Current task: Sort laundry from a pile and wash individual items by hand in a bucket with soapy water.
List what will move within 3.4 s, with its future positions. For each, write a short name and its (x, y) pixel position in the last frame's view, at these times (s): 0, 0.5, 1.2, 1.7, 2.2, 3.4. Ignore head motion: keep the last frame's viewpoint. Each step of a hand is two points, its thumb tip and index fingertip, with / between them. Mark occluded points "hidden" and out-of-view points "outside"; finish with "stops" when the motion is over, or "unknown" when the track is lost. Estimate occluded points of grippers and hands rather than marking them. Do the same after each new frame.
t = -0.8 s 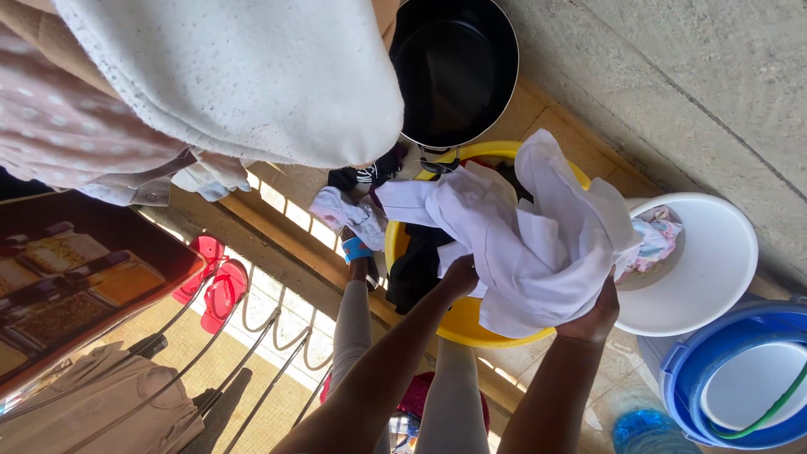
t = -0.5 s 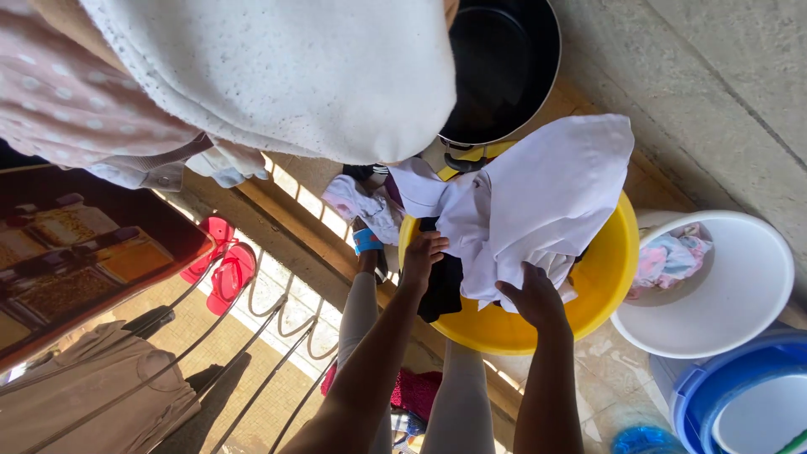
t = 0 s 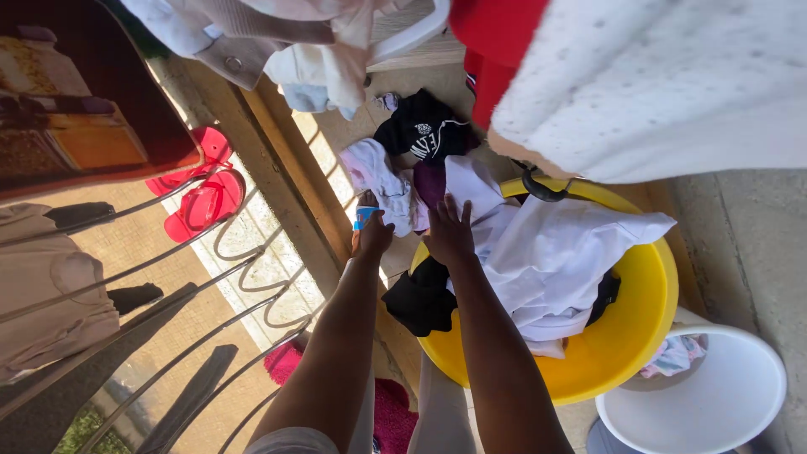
small purple garment: (430, 183) (430, 183) (434, 184) (422, 114) (549, 374) (566, 268)
left hand: (394, 224)/(381, 210) (408, 190)/(410, 168) (440, 210)/(439, 208) (399, 157)/(409, 146) (518, 382)/(512, 372) (474, 240)/(522, 233)
right hand: (420, 235)/(430, 204) (434, 220)/(437, 203) (441, 218)/(444, 202) (431, 246)/(440, 217) (529, 369)/(515, 343) (503, 249)/(529, 269)

